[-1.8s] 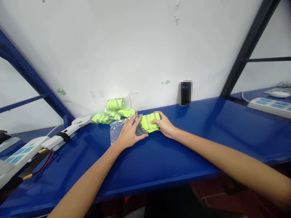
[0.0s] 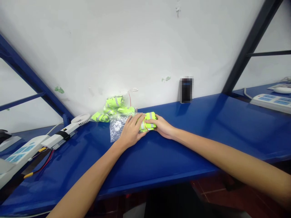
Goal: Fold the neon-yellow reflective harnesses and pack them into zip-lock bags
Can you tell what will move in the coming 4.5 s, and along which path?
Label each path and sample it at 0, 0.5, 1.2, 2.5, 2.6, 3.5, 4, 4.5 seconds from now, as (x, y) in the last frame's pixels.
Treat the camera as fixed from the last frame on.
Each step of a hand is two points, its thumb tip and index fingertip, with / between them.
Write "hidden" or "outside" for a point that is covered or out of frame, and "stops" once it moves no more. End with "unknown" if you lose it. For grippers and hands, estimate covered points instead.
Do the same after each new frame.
folded neon-yellow reflective harness: (148, 122) (144, 120) (142, 123) (138, 131) (137, 133) (141, 131) (142, 135) (143, 140)
clear zip-lock bag: (122, 127) (123, 127) (126, 128) (142, 132) (142, 134) (143, 130) (142, 135) (143, 139)
left hand: (146, 130)/(146, 115) (146, 131)/(143, 113) (145, 131)/(144, 115) (136, 124)/(142, 118) (134, 121)/(140, 119) (137, 123)/(144, 121) (138, 122)/(137, 126) (138, 122)/(140, 120)
right hand: (145, 121)/(146, 115) (147, 117)/(144, 114) (145, 119)/(142, 117) (144, 131)/(148, 129) (145, 133)/(149, 130) (152, 120)/(149, 120) (153, 124)/(155, 124) (150, 121)/(149, 120)

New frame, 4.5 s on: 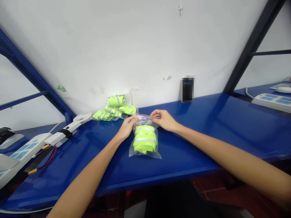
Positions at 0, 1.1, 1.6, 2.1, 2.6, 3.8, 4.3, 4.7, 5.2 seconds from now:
folded neon-yellow reflective harness: (145, 139) (147, 148) (147, 148) (147, 148) (148, 148) (140, 144) (139, 142) (139, 141) (138, 144)
clear zip-lock bag: (145, 137) (147, 146) (147, 147) (147, 147) (148, 147) (141, 141) (139, 140) (139, 139) (138, 142)
left hand: (140, 120)/(142, 119) (143, 122)/(146, 128) (147, 125)/(147, 127) (146, 125)/(146, 128) (146, 124)/(146, 127) (139, 122)/(139, 125) (139, 120)/(139, 123) (137, 120)/(139, 119) (138, 122)/(142, 123)
right hand: (152, 120)/(151, 118) (149, 124)/(149, 126) (149, 125)/(148, 127) (147, 124)/(147, 126) (147, 124)/(148, 128) (150, 125)/(162, 124) (155, 124)/(161, 123) (152, 125)/(155, 126) (154, 131)/(152, 128)

